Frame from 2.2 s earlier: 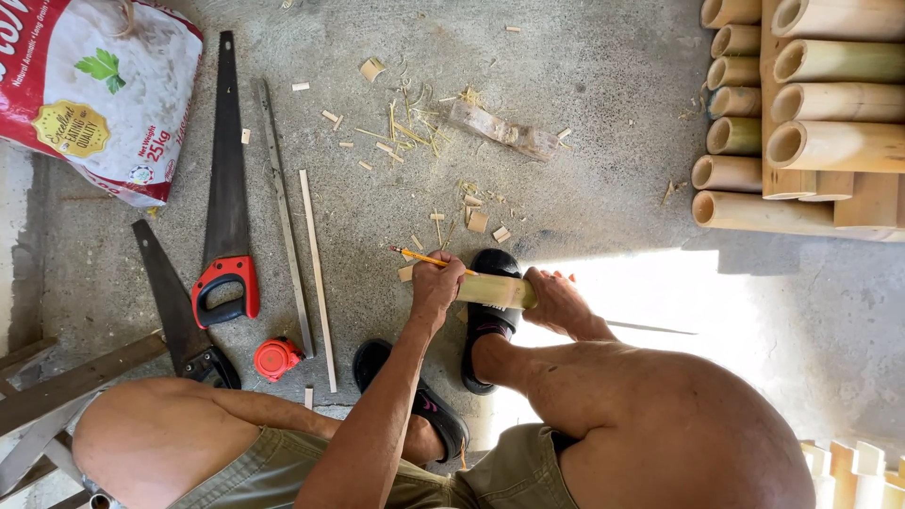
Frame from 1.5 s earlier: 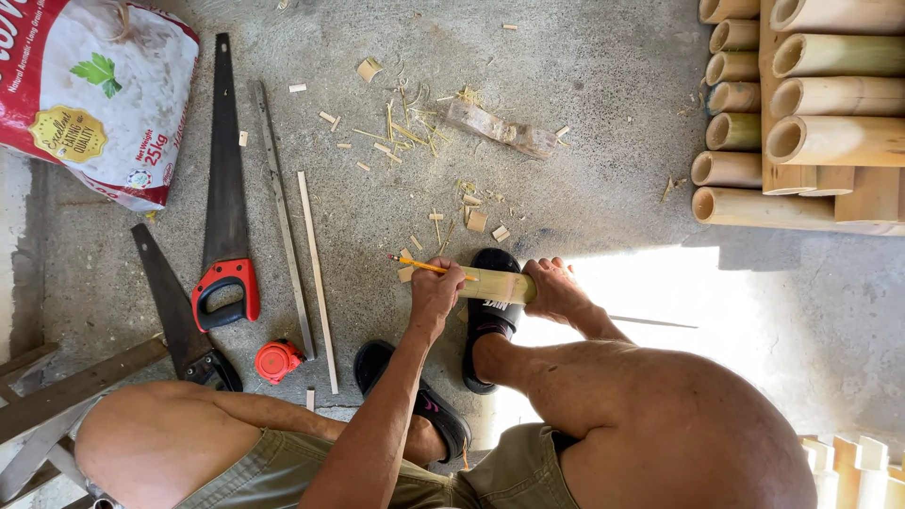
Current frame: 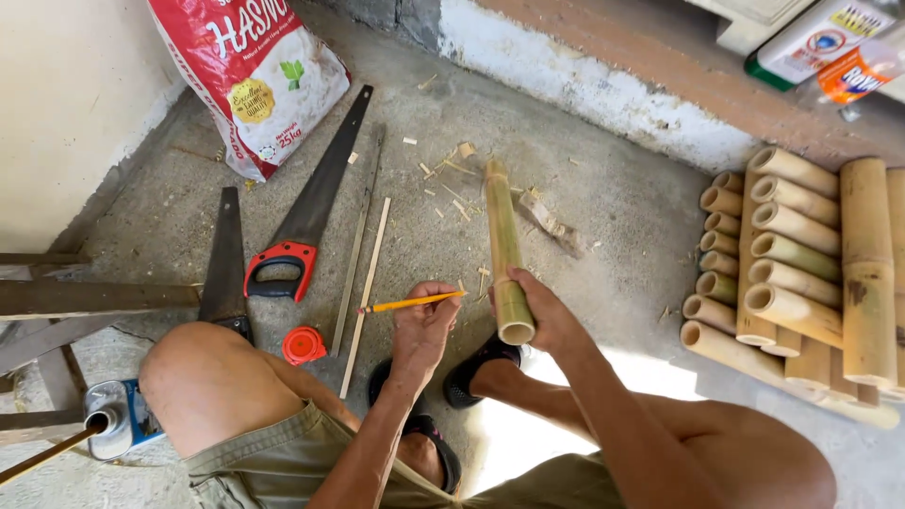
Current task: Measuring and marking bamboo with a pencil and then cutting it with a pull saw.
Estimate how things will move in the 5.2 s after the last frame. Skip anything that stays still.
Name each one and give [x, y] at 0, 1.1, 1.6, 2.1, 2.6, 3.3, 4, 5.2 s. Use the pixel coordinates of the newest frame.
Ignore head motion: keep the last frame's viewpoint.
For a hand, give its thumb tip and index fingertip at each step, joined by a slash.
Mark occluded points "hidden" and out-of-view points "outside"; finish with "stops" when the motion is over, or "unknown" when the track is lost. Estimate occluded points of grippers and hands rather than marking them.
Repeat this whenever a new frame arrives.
green-tan bamboo tube: [503, 252] [513, 250] [515, 249] [513, 252] [511, 250] [510, 251] [513, 248] [506, 233]
yellow pencil: [413, 301] [452, 295] [454, 300] [454, 293] [455, 291] [468, 298] [446, 323] [476, 351]
left hand: [457, 299]/[453, 292] [497, 310]/[501, 313] [500, 318]/[503, 322] [500, 313]/[505, 316] [504, 307]/[500, 308] [507, 318]/[508, 321] [499, 326]/[501, 323] [512, 300]/[510, 292]
right hand: [509, 270]/[497, 282] [527, 280]/[490, 297] [529, 279]/[492, 296] [529, 282]/[497, 295] [522, 278]/[493, 294] [516, 282]/[487, 297] [522, 273]/[496, 288] [521, 256]/[496, 261]

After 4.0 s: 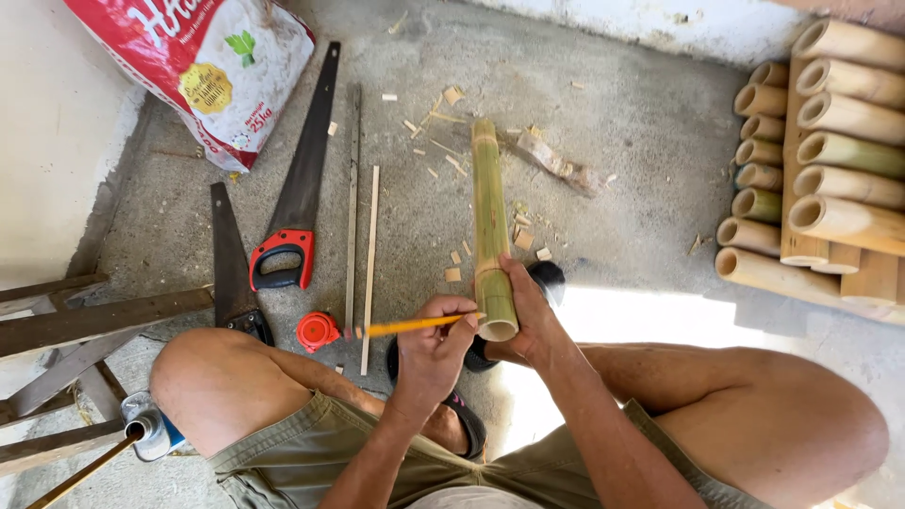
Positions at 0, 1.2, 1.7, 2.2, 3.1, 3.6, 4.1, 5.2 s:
green-tan bamboo tube: [491, 229] [475, 217] [477, 216] [478, 199] [478, 200] [478, 204] [460, 217] [465, 224]
yellow pencil: [417, 325] [439, 359] [437, 352] [444, 344] [450, 340] [449, 343] [385, 331] [412, 257]
left hand: [475, 321]/[476, 318] [473, 297]/[466, 291] [467, 298]/[466, 298] [476, 287]/[464, 280] [479, 284]/[470, 278] [478, 296]/[471, 298] [422, 273]/[417, 260] [464, 274]/[468, 280]
right hand: [504, 256]/[480, 274] [492, 241]/[471, 247] [493, 237]/[474, 246] [499, 194]/[472, 211] [497, 196]/[477, 209] [497, 202]/[475, 213] [480, 212]/[453, 225] [485, 238]/[461, 253]

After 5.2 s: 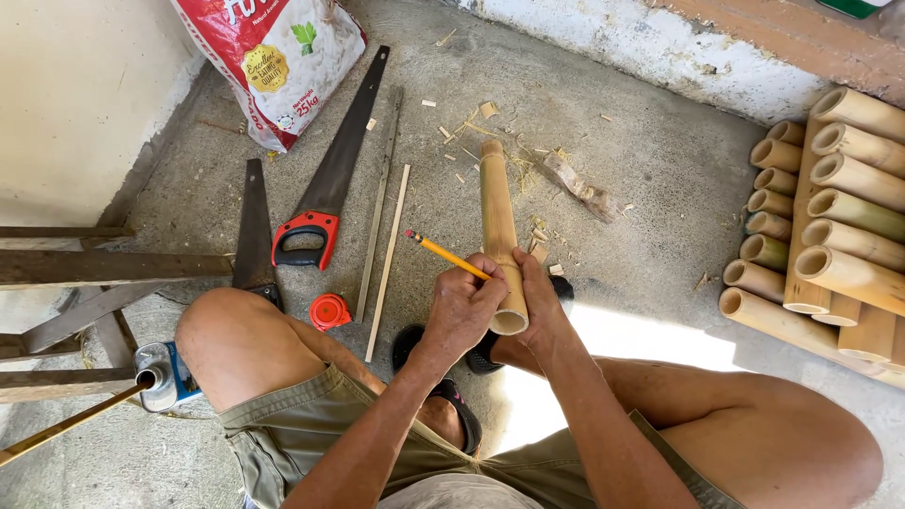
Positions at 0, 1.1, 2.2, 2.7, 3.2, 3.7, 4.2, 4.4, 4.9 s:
green-tan bamboo tube: [499, 235] [501, 238] [502, 238] [499, 237] [496, 238] [495, 236] [497, 237] [498, 237] [506, 184]
yellow pencil: [451, 257] [449, 269] [434, 282] [432, 280] [428, 276] [427, 281] [405, 312] [388, 323] [365, 318]
left hand: [500, 281]/[503, 287] [501, 297]/[501, 309] [499, 303]/[500, 303] [485, 289]/[485, 289] [483, 285]/[485, 285] [484, 293]/[486, 297] [467, 329]/[469, 333] [441, 331]/[441, 333] [418, 321]/[420, 322]
right hand: [517, 250]/[491, 262] [519, 255]/[493, 268] [518, 256]/[490, 267] [518, 255]/[483, 266] [517, 256]/[491, 266] [516, 255]/[487, 263] [510, 247]/[485, 255] [492, 248]/[484, 253] [528, 188]/[499, 194]

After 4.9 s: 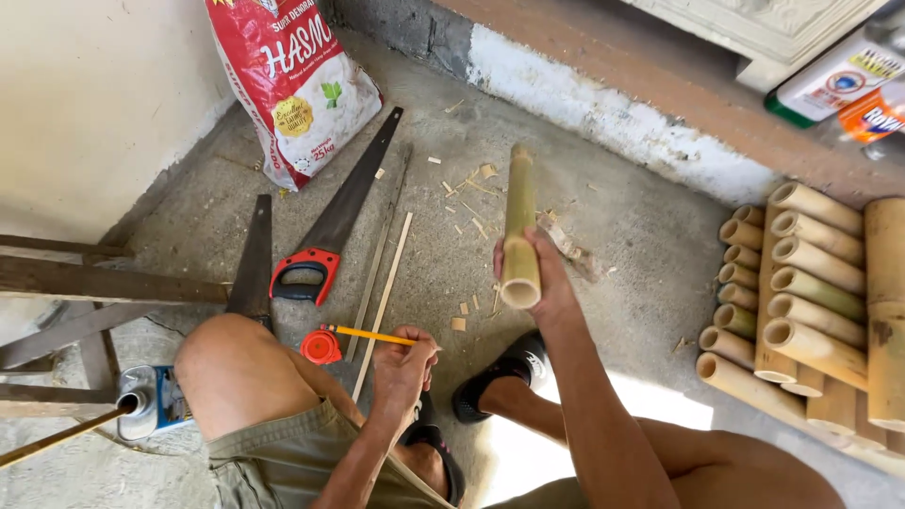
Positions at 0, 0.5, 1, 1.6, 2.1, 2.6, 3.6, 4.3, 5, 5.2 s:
green-tan bamboo tube: [520, 223] [512, 267] [516, 266] [518, 266] [513, 267] [512, 267] [499, 266] [507, 260] stops
yellow pencil: [378, 336] [440, 310] [454, 301] [455, 305] [459, 295] [475, 299] [419, 330] [429, 309] [430, 302] [432, 301]
left hand: [428, 344]/[429, 345] [495, 323]/[494, 324] [501, 321]/[504, 322] [504, 329]/[506, 332] [504, 320]/[505, 322] [515, 324]/[515, 326] [465, 321]/[470, 311] [481, 296]/[485, 288] [482, 291]/[486, 282] [484, 289]/[487, 282]
right hand: [541, 229]/[513, 233] [518, 287]/[492, 296] [523, 288]/[498, 296] [525, 289]/[500, 297] [514, 291]/[494, 297] [513, 292]/[496, 298] [502, 297]/[485, 303] [523, 275]/[498, 281] [523, 269]/[502, 275] [525, 270]/[503, 274]

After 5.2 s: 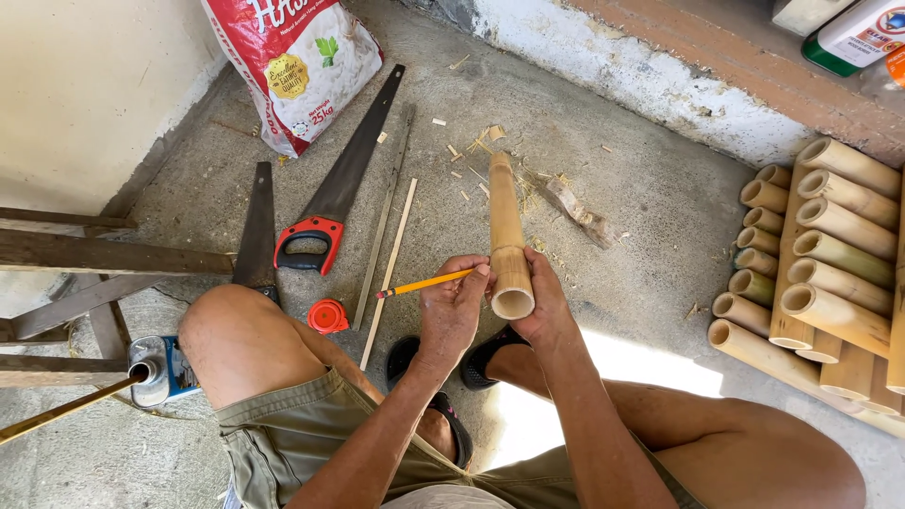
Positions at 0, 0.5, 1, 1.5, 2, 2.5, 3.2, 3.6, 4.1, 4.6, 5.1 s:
yellow pencil: [430, 283] [450, 266] [453, 264] [457, 250] [463, 248] [460, 247] [477, 246] [476, 253] [440, 265] [439, 261] [443, 274]
left hand: [483, 270]/[487, 262] [504, 269]/[505, 268] [505, 272]/[508, 270] [506, 268]/[509, 273] [510, 267]/[511, 275] [509, 268]/[511, 278] [519, 278]/[523, 282] [518, 287]/[517, 294] [497, 273]/[499, 273] [494, 272]/[497, 272] [497, 295]/[499, 298]

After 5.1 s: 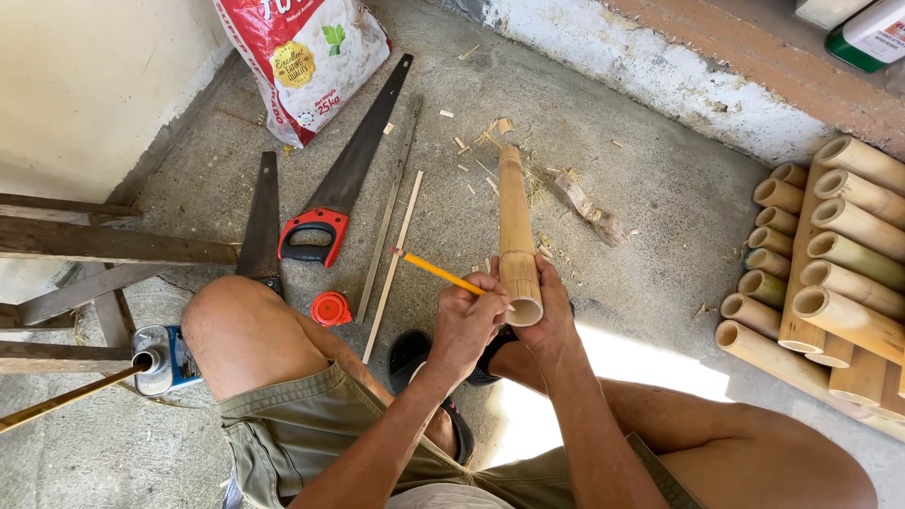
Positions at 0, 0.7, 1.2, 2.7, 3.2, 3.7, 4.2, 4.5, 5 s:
green-tan bamboo tube: [516, 235] [660, 140] hidden [584, 234] [595, 244] [562, 248] [552, 260] [552, 260] [593, 242]
yellow pencil: [447, 276] [406, 268] [406, 288] [382, 325] stops
weathered wood block: [588, 208] [588, 208] [588, 208] [537, 210] [534, 200] [509, 215] stops
left hand: [502, 298]/[503, 301] [414, 280]/[411, 291] [402, 312]/[401, 313] [519, 252]/[502, 234] [532, 235]/[516, 242] unknown
right hand: [539, 258]/[508, 254] [612, 207]/[651, 183] unknown

